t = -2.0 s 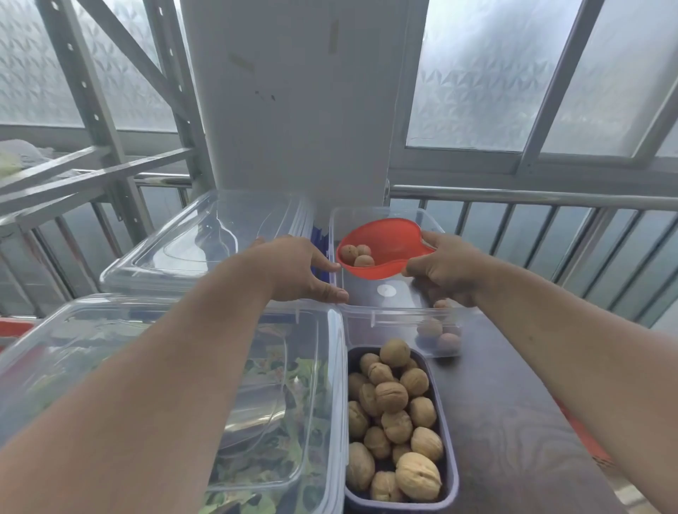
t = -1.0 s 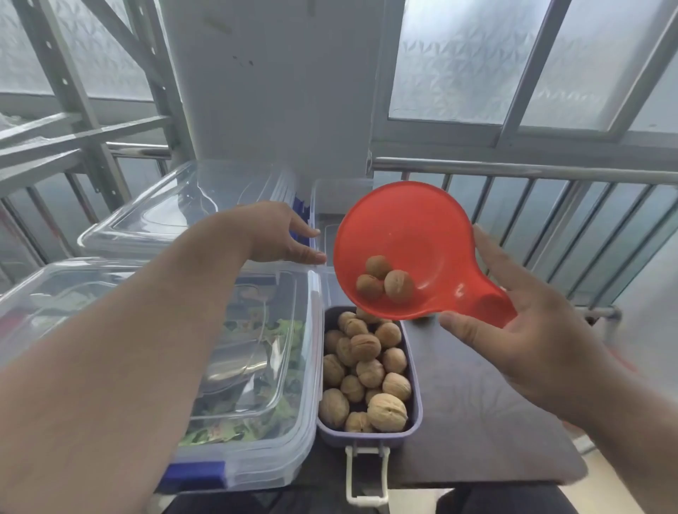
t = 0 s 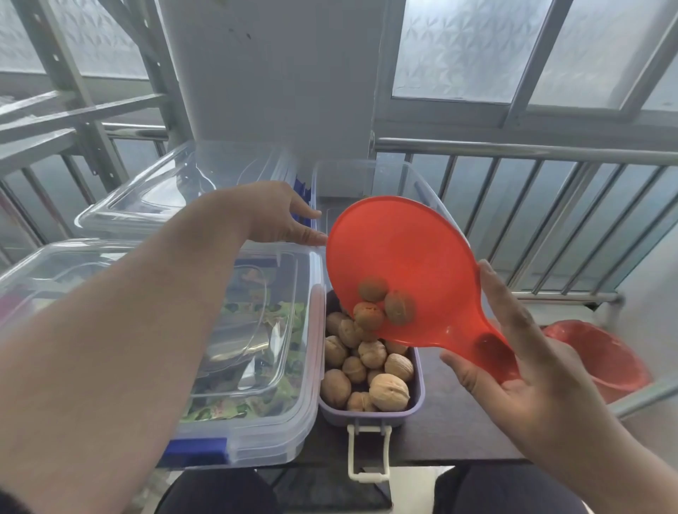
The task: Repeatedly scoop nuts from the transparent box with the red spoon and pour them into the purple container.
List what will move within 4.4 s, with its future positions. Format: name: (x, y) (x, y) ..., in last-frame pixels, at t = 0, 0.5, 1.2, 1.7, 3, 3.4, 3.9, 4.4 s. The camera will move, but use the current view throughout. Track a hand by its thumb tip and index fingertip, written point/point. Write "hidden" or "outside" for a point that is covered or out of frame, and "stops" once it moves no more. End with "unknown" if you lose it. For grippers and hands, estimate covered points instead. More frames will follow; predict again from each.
red plastic scoop: (409, 278) (415, 272) (438, 224) (413, 175) (361, 235) (371, 225) (402, 231) (361, 235)
scoopful of three walnuts: (380, 304) (364, 344) hidden hidden hidden hidden hidden hidden
right hand: (448, 369)/(480, 259) (448, 365)/(488, 257) (450, 306)/(516, 206) (434, 200)/(437, 137) (403, 219)/(367, 195) (421, 200)/(383, 180) (451, 192)/(396, 195) (406, 218)/(378, 199)

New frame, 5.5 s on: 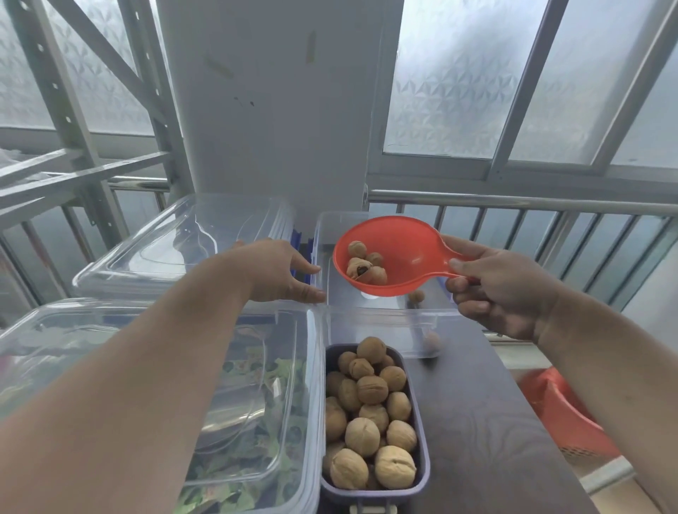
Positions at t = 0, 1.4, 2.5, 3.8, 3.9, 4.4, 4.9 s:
red plastic scoop: (394, 255) (396, 331) (411, 313) (395, 233) (391, 231) (375, 224) (344, 259)
scoopful of several walnuts: (366, 265) (368, 370) (372, 407) hidden hidden hidden hidden
right hand: (450, 266)/(431, 239) (482, 363)/(463, 307) (493, 358)/(485, 295) (427, 246)/(408, 206) (419, 251)/(400, 201) (402, 240)/(369, 218) (377, 249)/(356, 232)

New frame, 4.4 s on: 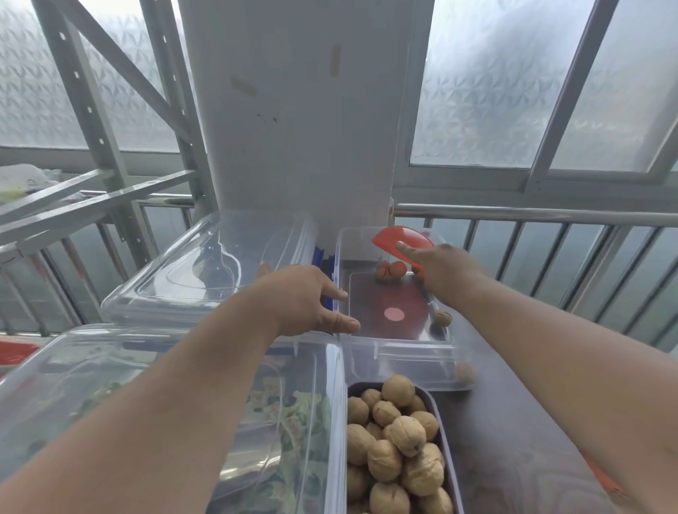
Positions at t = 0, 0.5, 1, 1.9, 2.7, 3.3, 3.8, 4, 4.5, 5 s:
red plastic scoop: (402, 244) (368, 282) (396, 326) (398, 304) (409, 294) (431, 308) (419, 349) (414, 356) (423, 353) (456, 322)
pair of walnuts: hidden (352, 306) (374, 365) (372, 323) (390, 306) (407, 330) (400, 381) (376, 400) (380, 407) (380, 407)
left hand: (365, 323)/(345, 296) (364, 328)/(344, 298) (364, 330)/(344, 299) (364, 329)/(344, 299) (361, 325)/(342, 297) (365, 332)/(348, 302) (367, 333)/(353, 312) (369, 334)/(355, 314) (364, 328)/(345, 301) (358, 328)/(344, 295)
right hand: (431, 262)/(395, 238) (404, 273)/(381, 253) (447, 304)/(407, 290) (457, 303)/(433, 284) (474, 304)/(453, 278) (514, 342)/(494, 297) (508, 386)/(483, 332) (509, 405)/(479, 338) (524, 412)/(494, 345) (547, 390)/(533, 324)

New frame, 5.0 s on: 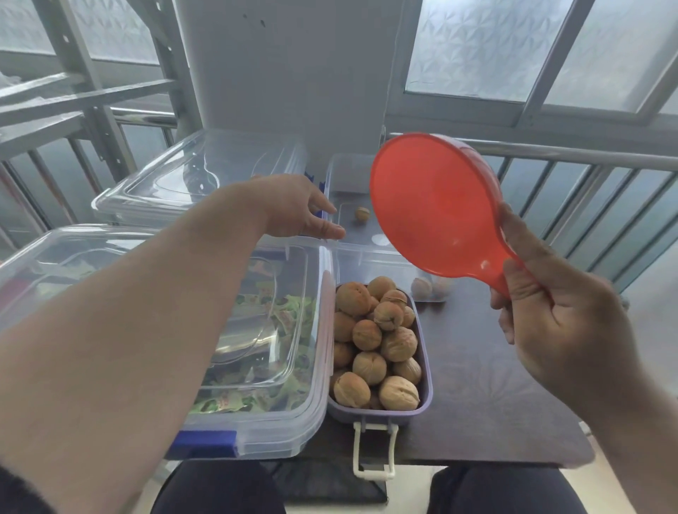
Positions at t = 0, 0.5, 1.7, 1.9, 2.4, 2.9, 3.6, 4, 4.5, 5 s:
red plastic scoop: (440, 210) (424, 177) (378, 237) (377, 235) (397, 210) (429, 216) (442, 253) (451, 258) (447, 249) (448, 241)
pair of walnuts: hidden hidden (356, 276) (363, 271) (370, 227) (405, 245) (409, 295) (421, 309) (402, 305) hidden
right hand: (512, 264)/(508, 205) (475, 201)/(450, 160) (428, 216)/(401, 205) (429, 222)/(408, 210) (458, 211)/(439, 196) (508, 229)/(487, 202) (536, 297)/(520, 236) (558, 311)/(545, 250) (546, 306)/(530, 242) (540, 300)/(529, 238)

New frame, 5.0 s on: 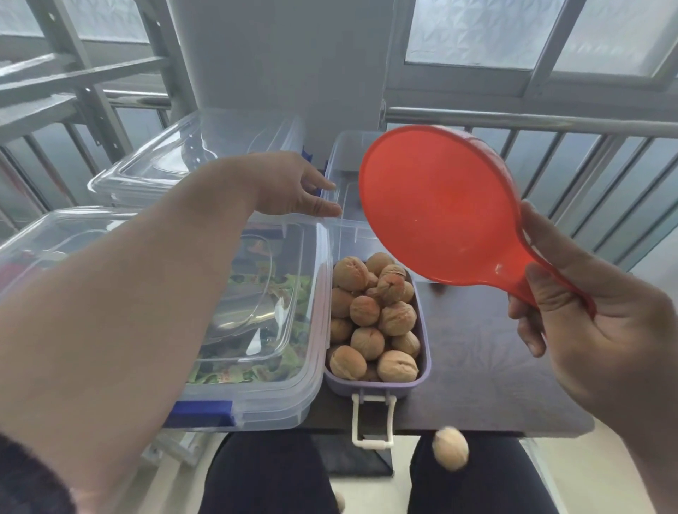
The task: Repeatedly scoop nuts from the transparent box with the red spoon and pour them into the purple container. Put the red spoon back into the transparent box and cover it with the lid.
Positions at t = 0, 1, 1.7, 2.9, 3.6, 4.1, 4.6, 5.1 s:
red plastic scoop: (445, 210) (407, 201) (391, 211) stops
left hand: (344, 208)/(333, 185) (349, 210)/(335, 191) (356, 216)/(347, 184) (437, 267)/(427, 207) (399, 179)/(389, 126) (374, 61)/(353, 34) outside outside
right hand: (538, 266)/(528, 200) (451, 173)/(443, 189) (413, 207)/(422, 184) (459, 252)/(455, 221) (435, 178)/(431, 150) (372, 87)/(371, 51) outside outside

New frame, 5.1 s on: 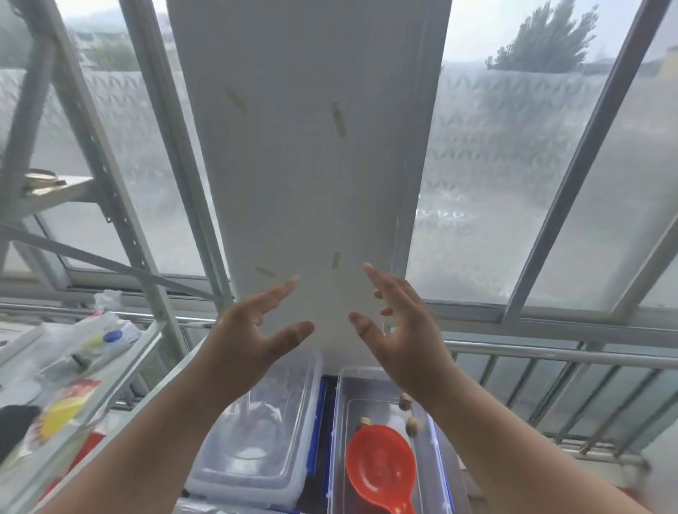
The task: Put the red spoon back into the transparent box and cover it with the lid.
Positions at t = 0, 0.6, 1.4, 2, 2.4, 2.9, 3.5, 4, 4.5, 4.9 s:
clear plastic lid: (257, 419) (257, 419) (260, 410) (349, 412) (387, 443) (394, 435) stops
left hand: (312, 327)/(299, 276) (237, 400)/(226, 354) (237, 437)/(216, 405) (329, 449)/(302, 403) (373, 490)/(342, 441) (381, 483)/(350, 432) (376, 484)/(345, 425) (377, 478)/(346, 421) (372, 459)/(344, 414) (368, 455)/(346, 420)
right hand: (355, 315)/(366, 267) (272, 380)/(290, 346) (275, 433)/(308, 398) (373, 427)/(397, 395) (415, 469)/(438, 437) (421, 463)/(441, 432) (421, 461)/(439, 432) (424, 459)/(439, 429) (427, 455)/(451, 434) (428, 456)/(447, 435)

